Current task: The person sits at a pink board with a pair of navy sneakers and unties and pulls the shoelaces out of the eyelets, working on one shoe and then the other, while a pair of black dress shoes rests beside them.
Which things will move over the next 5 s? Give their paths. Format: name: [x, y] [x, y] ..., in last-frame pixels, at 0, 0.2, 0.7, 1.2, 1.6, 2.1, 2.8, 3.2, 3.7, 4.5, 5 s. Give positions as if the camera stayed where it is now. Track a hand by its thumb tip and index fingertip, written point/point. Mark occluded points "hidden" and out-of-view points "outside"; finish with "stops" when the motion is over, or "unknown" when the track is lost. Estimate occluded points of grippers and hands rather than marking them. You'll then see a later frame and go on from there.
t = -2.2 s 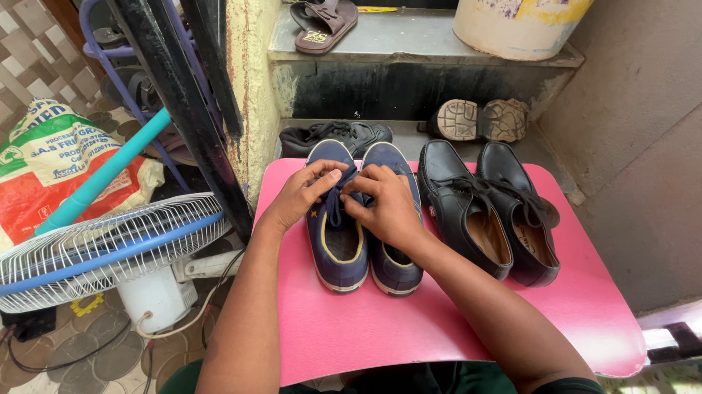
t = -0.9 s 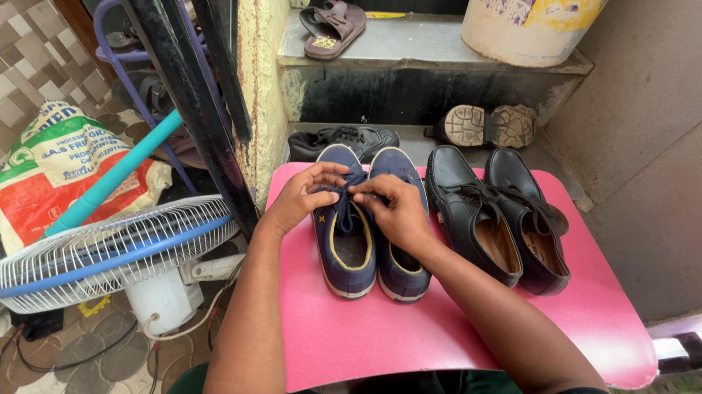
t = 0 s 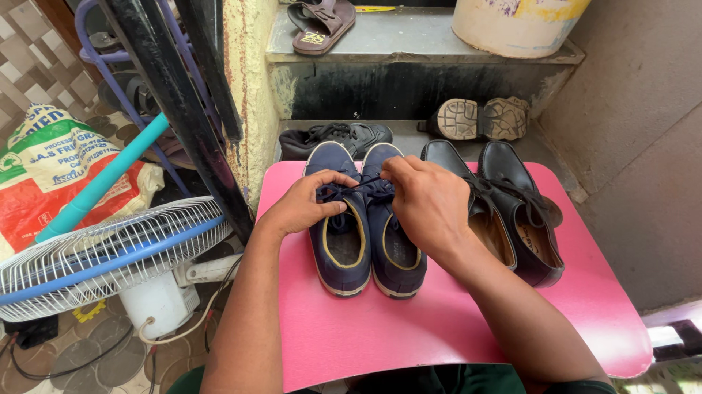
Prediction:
navy shoelace: [349, 189] [338, 195] [333, 196] [331, 191] [334, 191] [331, 193] [328, 192] [336, 196] [327, 193] [335, 203] [318, 194]
left hand: [345, 210]/[355, 187] [342, 208]/[351, 180] [326, 196]/[332, 179] [310, 188]/[312, 173] [325, 185]/[329, 180] [327, 190]/[334, 177] [318, 189]/[321, 169] [328, 202]/[320, 201] [324, 183]/[314, 168] [342, 221]/[339, 204] [289, 174]/[260, 153]
right hand: [398, 174]/[385, 172] [547, 110]/[530, 100] [345, 219]/[346, 187] [343, 216]/[344, 187] [341, 217]/[342, 190] [342, 216]/[342, 190] [341, 218]/[342, 192] [343, 206]/[353, 196] [351, 199]/[355, 195] [363, 210]/[352, 202] [356, 196]/[348, 188]

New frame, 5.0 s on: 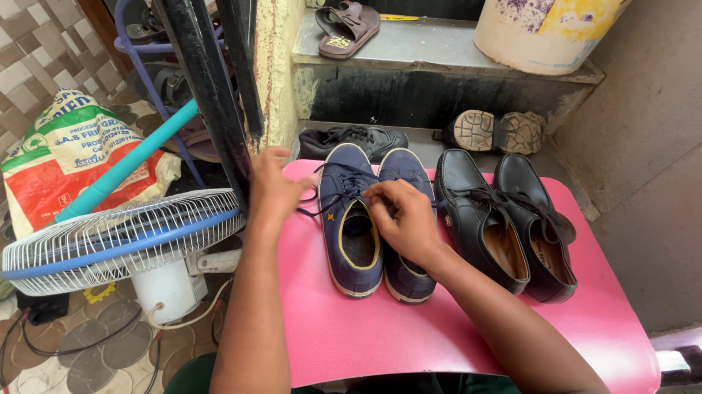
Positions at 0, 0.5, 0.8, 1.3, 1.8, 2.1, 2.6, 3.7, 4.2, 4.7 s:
navy shoelace: [339, 195] [350, 191] [354, 195] [350, 182] [354, 188] [356, 185] [359, 182] [353, 187] stops
left hand: [310, 174]/[284, 152] [367, 191]/[362, 196] [373, 204]/[365, 182] [310, 177]/[303, 150] [349, 208]/[342, 197] [348, 205]/[341, 203] [348, 183]/[345, 181] [342, 182]/[344, 182] [344, 188]/[349, 193] [352, 200]/[349, 200]
right hand: [377, 200]/[370, 192] [365, 211]/[357, 183] [370, 199]/[370, 189] [450, 142]/[459, 137] [370, 199]/[366, 184] [384, 179]/[391, 175] [372, 202]/[371, 189] [366, 195]/[377, 190] [359, 197]/[364, 194] [362, 195]/[365, 192]

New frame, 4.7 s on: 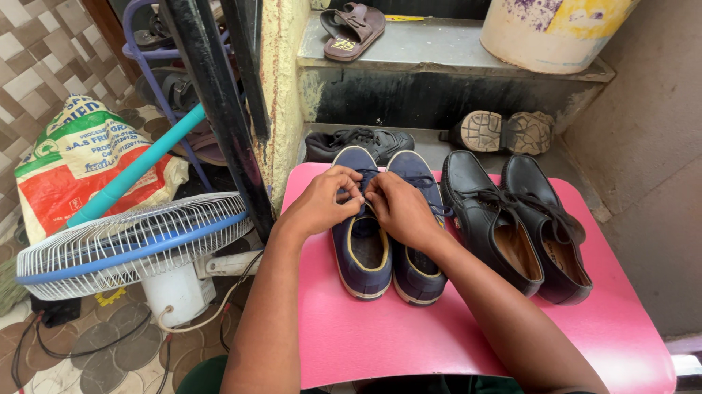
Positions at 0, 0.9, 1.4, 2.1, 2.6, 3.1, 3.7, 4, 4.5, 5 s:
navy shoelace: [363, 190] [365, 189] [367, 186] [354, 187] [357, 205] [363, 197] [367, 199] [361, 189] [362, 193] [361, 199]
left hand: [360, 201]/[357, 201] [359, 199]/[357, 192] [356, 199]/[354, 199] [278, 148]/[284, 160] [357, 196]/[351, 186] [329, 193]/[335, 190] [363, 225]/[361, 187] [361, 208]/[351, 170] [360, 213]/[349, 182] [344, 225]/[344, 199]
right hand: [369, 196]/[373, 193] [369, 188]/[373, 186] [377, 183]/[384, 182] [419, 150]/[417, 176] [370, 236]/[365, 208] [449, 160]/[448, 146] [375, 224]/[377, 189] [369, 213]/[372, 182] [370, 211]/[380, 202] [373, 219]/[384, 217]

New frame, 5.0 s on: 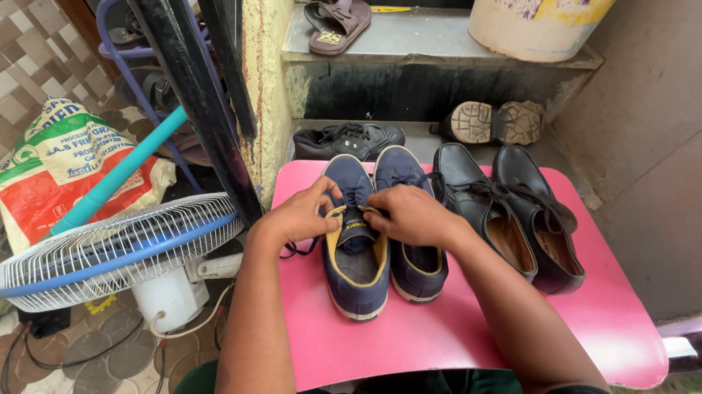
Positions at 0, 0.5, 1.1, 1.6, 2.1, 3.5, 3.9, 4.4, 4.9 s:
navy shoelace: [353, 197] [359, 210] [361, 207] [357, 211] [359, 204] [354, 188] [353, 190] [342, 197] [329, 198]
left hand: [337, 224]/[336, 198] [355, 213]/[350, 202] [351, 198]/[346, 199] [351, 188]/[357, 177] [355, 194]/[345, 200] [353, 193]/[334, 132] [344, 175]/[331, 141] [343, 188]/[333, 149] [320, 187]/[300, 169]
right hand: [366, 218]/[377, 215] [365, 227]/[366, 199] [368, 234]/[361, 196] [368, 239]/[365, 190] [367, 232]/[365, 198] [352, 212]/[357, 188] [355, 222]/[363, 187] [353, 221]/[349, 198] [356, 217]/[355, 201]

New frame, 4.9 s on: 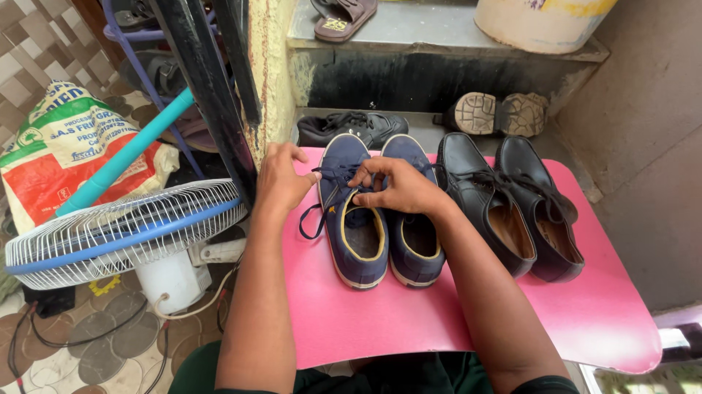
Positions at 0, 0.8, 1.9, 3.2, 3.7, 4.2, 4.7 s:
left hand: [321, 174]/[302, 156] [341, 176]/[337, 176] [311, 157]/[308, 153] [329, 203]/[327, 192] [329, 189]/[333, 178] [310, 172]/[302, 154] [327, 173]/[323, 167]

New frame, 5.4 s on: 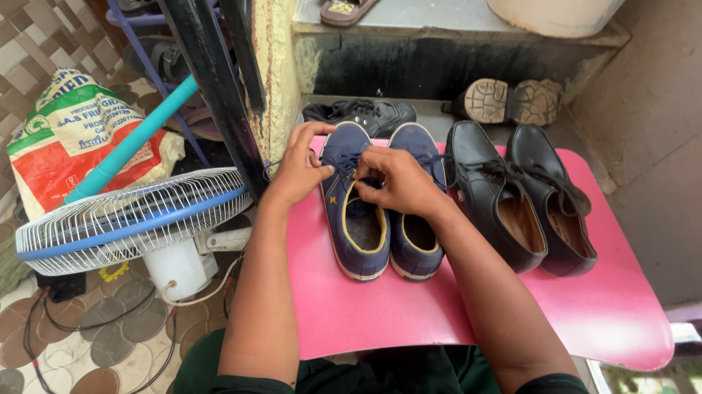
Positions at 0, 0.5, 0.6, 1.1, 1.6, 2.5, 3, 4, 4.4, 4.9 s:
navy shoelace: [342, 167] [344, 167] [342, 166] [344, 174] [348, 164] [341, 162] [345, 158] [365, 166] [365, 166] [358, 157]
left hand: [327, 172]/[330, 138] [339, 181]/[338, 176] [336, 167]/[334, 162] [336, 185]/[338, 169] [352, 164]/[344, 167] [348, 163]/[341, 163] [349, 151]/[336, 155] [362, 188]/[361, 153] [345, 173]/[355, 154] [350, 149]/[345, 127]
right hand: [358, 189]/[362, 179] [358, 189]/[363, 177] [359, 188]/[364, 179] [356, 192]/[353, 165] [360, 186]/[360, 175] [354, 181]/[354, 178] [371, 184]/[357, 176] [371, 192]/[376, 152] [380, 186]/[385, 154] [378, 192]/[378, 157]

